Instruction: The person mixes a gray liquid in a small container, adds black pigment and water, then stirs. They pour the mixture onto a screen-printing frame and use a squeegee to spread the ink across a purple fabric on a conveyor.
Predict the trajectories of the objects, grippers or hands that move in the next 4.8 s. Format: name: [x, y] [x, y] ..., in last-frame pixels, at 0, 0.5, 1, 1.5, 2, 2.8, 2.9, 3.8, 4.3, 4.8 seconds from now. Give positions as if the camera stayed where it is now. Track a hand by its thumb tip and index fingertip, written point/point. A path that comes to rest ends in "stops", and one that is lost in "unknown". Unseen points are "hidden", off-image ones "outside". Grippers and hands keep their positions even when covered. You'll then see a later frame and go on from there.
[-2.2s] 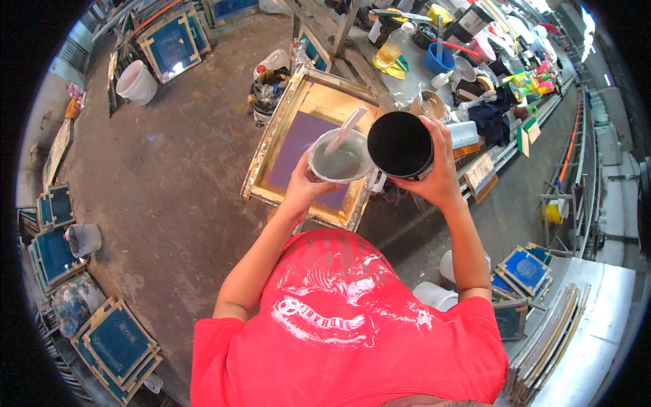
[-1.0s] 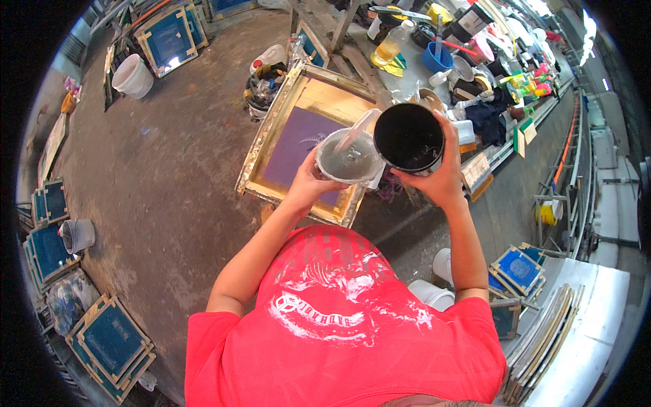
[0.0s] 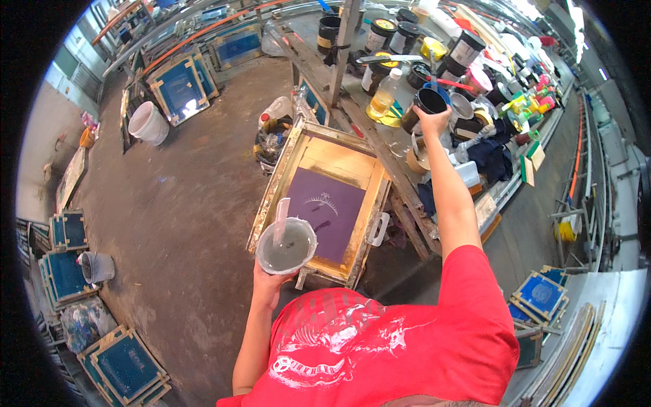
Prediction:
clear plastic mixing cup: [286, 246] [323, 233] [329, 237] [328, 234] [329, 235] [324, 234] [324, 231] [327, 232] stops
white stirring spatula: [281, 222] [326, 208] [337, 230] [342, 223] [350, 232] [337, 221] [349, 229] [347, 244] [330, 242] [342, 244]
left hand: [297, 269]/[276, 241] [322, 259]/[309, 221] [326, 264]/[319, 222] [325, 262]/[317, 219] [327, 262]/[320, 222] [324, 257]/[317, 223] [324, 256]/[316, 221] [324, 257]/[315, 217] stops
right hand: [413, 105]/[449, 104] [355, 183]/[352, 174] [356, 242]/[346, 234] [367, 228]/[361, 222] [363, 232]/[359, 226] [355, 232]/[352, 222] [357, 233]/[355, 226] [352, 241]/[350, 235] [351, 243]/[347, 236] [351, 254]/[346, 246]

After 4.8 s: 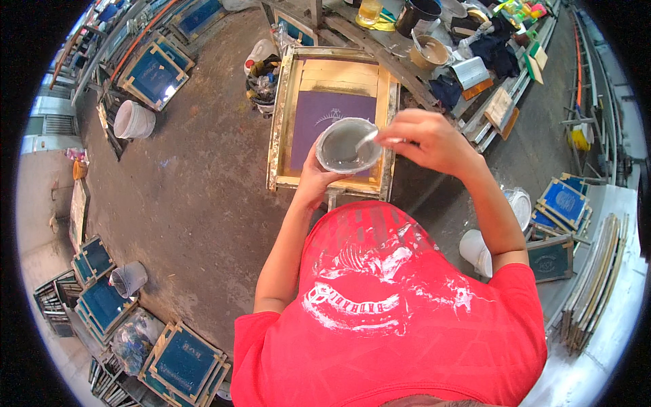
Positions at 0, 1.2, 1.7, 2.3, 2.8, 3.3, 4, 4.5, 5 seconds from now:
clear plastic mixing cup: [349, 147] [346, 146] [339, 144] [338, 150] [333, 167] [299, 167] [307, 158] [299, 156] [311, 149]
white stirring spatula: [372, 139] [354, 126] [366, 140] [362, 139] [365, 149] [381, 156] [374, 145] [347, 131] [342, 143]
left hand: [352, 173]/[335, 135] [346, 174]/[334, 133] [346, 171]/[329, 137] [344, 171]/[328, 143] [331, 182]/[319, 155] [297, 182]/[288, 157] [303, 173]/[293, 145] [293, 171]/[288, 144] [315, 170]/[299, 141]
right hand: [385, 148]/[377, 141] [370, 134]/[363, 129] [371, 131]/[366, 127] [366, 137]/[362, 133] [382, 148]/[378, 142] [395, 157]/[392, 151] [383, 147]/[379, 140] [354, 133]/[350, 129] [352, 150]/[350, 145]

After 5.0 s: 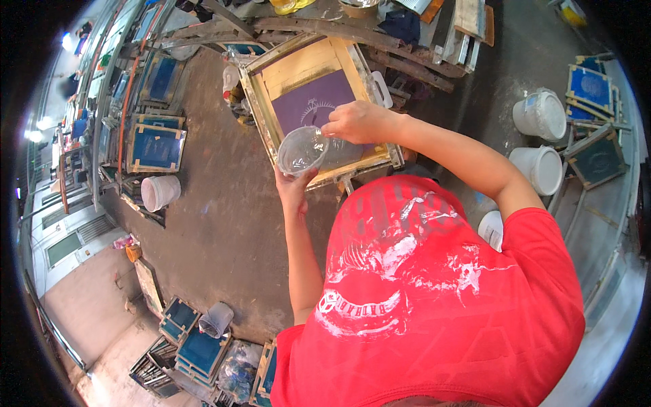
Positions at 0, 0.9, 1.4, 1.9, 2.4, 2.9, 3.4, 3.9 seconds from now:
clear plastic mixing cup: [302, 152] [294, 142] [253, 101] [193, 59] [172, 34] hidden hidden hidden
white stirring spatula: [320, 136] [309, 138] [259, 87] [195, 50] [175, 25] hidden hidden hidden
metal squeegee with orange blade: [422, 5] [422, 5] [422, 5] outside outside outside outside [320, 118]
left hand: [314, 169]/[289, 150] [315, 157]/[292, 138] [268, 123]/[250, 116] [213, 77]/[200, 84] [191, 30]/[178, 44] [200, 28]/[181, 37] [251, 115]/[248, 114] [318, 134]/[318, 120]
right hand: [332, 138]/[329, 134] [304, 126]/[311, 114] [510, 47]/[512, 47] [413, 1]/[447, 2] [450, 9]/[469, 8] [451, 1]/[471, 0] [452, 25]/[444, 13] [370, 112]/[363, 93]

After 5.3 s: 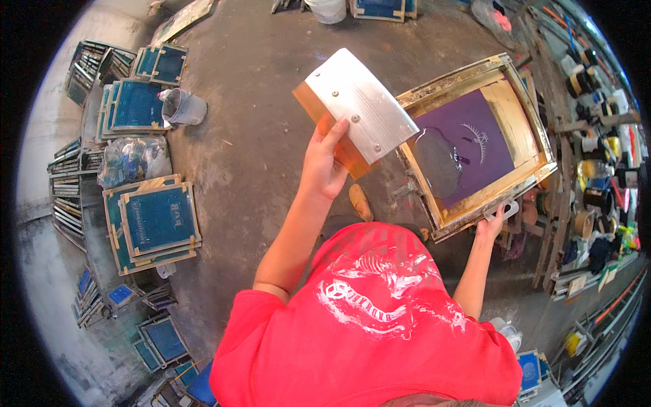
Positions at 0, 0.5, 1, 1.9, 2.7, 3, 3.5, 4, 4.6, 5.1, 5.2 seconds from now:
purple screen-printing frame: [470, 144] [449, 103] [438, 42] outside [585, 42] [594, 53] [601, 68] [606, 71] [608, 82] [617, 99] [620, 101]
metal squeegee with orange blade: [355, 112] [312, 82] [315, 45] outside outside outside [551, 6] [554, 1] hidden hidden hidden
left hand: [341, 120]/[339, 108] [306, 98]/[300, 88] [296, 30]/[305, 35] outside outside outside outside/[550, 3] outside unknown
right hand: [501, 204]/[501, 200] [497, 147]/[491, 144] [480, 77]/[478, 78] [553, 9]/[554, 16] [601, 61]/[600, 69] [607, 69]/[605, 73] [612, 81]/[610, 84] [614, 86]/[613, 88] [612, 88]/[610, 93] [620, 104]/[618, 109] [624, 108]/[622, 113]

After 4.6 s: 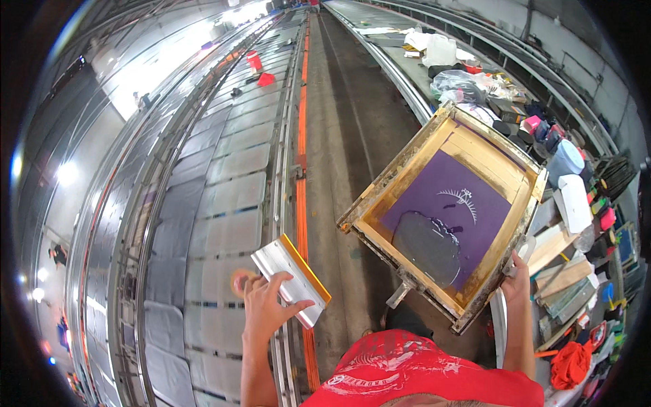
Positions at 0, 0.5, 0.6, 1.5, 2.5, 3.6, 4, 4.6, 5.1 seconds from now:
purple screen-printing frame: [448, 212] [424, 153] [413, 137] [386, 84] [378, 66] [371, 27] [381, 23] [387, 20] [405, 19]
metal squeegee with orange blade: [292, 280] [272, 180] [266, 163] [318, 71] [333, 71] [339, 34] [352, 27] [359, 22] [381, 16]
left hand: [311, 304]/[288, 279] [264, 185]/[271, 175] [256, 170]/[263, 161] [313, 66]/[326, 78] [330, 63]/[332, 74] [336, 30]/[338, 36] [350, 23]/[351, 28] [358, 17]/[357, 22] [381, 12]/[379, 17]
right hand: [516, 250]/[510, 247] [478, 179]/[476, 182] [468, 157]/[468, 161] [428, 85]/[429, 92] [415, 78]/[425, 79] [394, 28]/[394, 28] [400, 23]/[399, 24] [401, 18]/[400, 19] [413, 18]/[414, 19]

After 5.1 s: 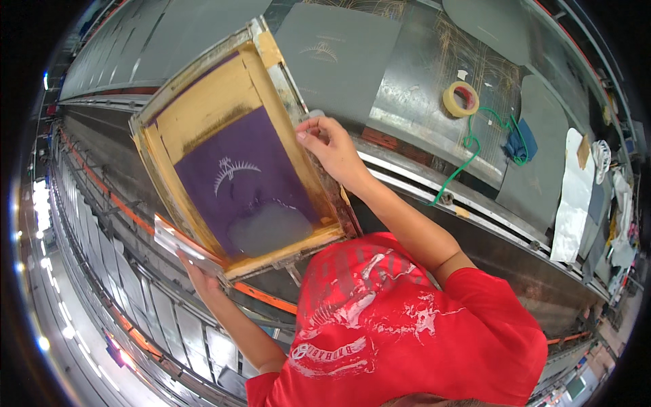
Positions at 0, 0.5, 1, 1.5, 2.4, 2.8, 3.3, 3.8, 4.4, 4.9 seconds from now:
purple screen-printing frame: [242, 163] [306, 55] [334, 63] [327, 68] [326, 62] [327, 66] stops
metal squeegee with orange blade: [189, 247] [227, 82] [270, 78] [294, 66] [307, 74] [313, 108] [307, 98] [304, 125] [270, 58] [286, 44]
left hand: [175, 252]/[188, 245] [214, 79]/[228, 86] [258, 66]/[267, 82] [272, 78]/[282, 63] [283, 84]/[298, 71] [297, 111]/[314, 100] [288, 106]/[305, 94] [287, 131]/[306, 118] [265, 74]/[261, 72] [282, 62]/[275, 58]
right hand: [300, 136]/[300, 132] [396, 48]/[404, 42] [420, 75]/[427, 73] [394, 66]/[406, 66] stops

